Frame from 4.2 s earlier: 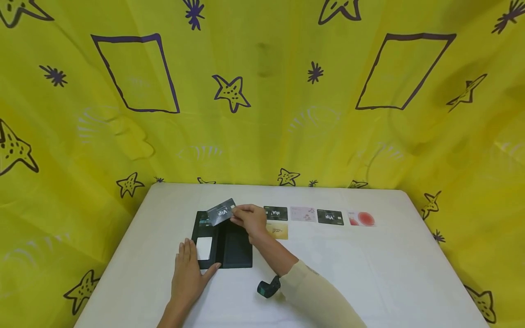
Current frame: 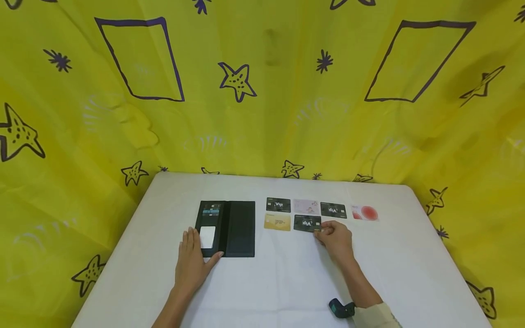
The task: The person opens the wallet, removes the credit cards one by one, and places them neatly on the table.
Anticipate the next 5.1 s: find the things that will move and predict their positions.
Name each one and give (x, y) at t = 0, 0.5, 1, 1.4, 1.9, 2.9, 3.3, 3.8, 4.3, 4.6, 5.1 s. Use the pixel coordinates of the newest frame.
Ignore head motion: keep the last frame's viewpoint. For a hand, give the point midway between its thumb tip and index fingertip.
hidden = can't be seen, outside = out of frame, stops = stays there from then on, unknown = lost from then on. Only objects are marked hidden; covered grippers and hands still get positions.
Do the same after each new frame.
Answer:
right hand: (323, 231) (322, 231) (321, 231) (321, 230) (292, 219) (230, 219) (226, 217) (221, 216) stops

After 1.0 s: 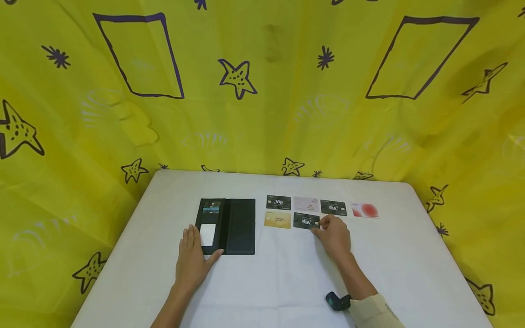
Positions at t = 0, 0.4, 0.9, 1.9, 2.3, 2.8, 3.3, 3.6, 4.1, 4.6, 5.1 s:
right hand: (321, 228) (321, 228) (292, 217) (230, 217) (226, 215) (221, 214) stops

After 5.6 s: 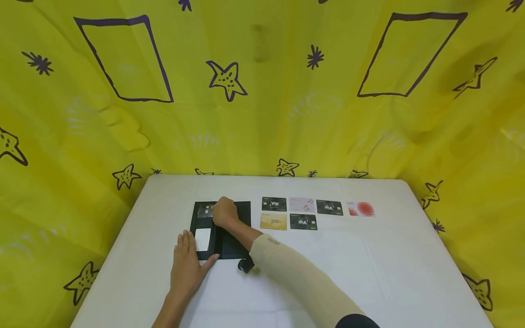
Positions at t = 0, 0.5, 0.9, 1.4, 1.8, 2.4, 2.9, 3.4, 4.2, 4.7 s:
black VIP card: (206, 212) (206, 212) (205, 212) (205, 210) (207, 210) (210, 197) (211, 205) (228, 206) (258, 212) (280, 219)
right hand: (216, 212) (213, 209) (212, 208) (215, 203) (217, 202) (225, 189) (227, 197) (245, 202) (276, 211) (297, 222)

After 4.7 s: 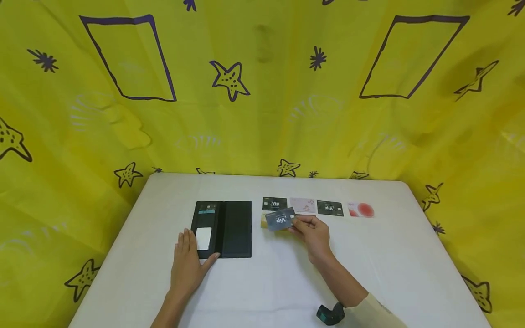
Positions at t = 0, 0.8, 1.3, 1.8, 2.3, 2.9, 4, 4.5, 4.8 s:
black VIP card: (281, 219) (317, 225) (336, 225) (343, 229) (343, 233) (340, 230) (336, 228) stops
right hand: (298, 222) (333, 229) (352, 231) (360, 236) (359, 237) (357, 235) stops

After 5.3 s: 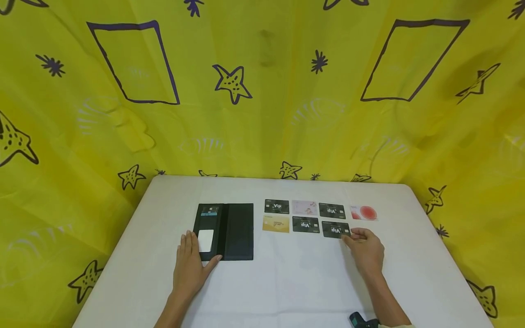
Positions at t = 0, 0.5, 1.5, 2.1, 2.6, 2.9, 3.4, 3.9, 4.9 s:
right hand: (352, 235) (334, 232) (283, 231) (261, 225) (246, 219) (236, 219) (223, 220) (220, 216) (218, 216)

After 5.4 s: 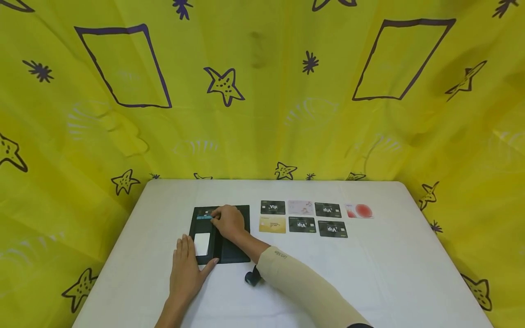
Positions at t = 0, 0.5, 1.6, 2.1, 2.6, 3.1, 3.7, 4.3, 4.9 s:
light blue card: (205, 217) (205, 217) (205, 212) (206, 212) (206, 211) (208, 205) (219, 200) (235, 205) (255, 215)
right hand: (214, 218) (214, 218) (218, 209) (215, 207) (215, 206) (222, 197) (234, 193) (251, 200) (271, 212)

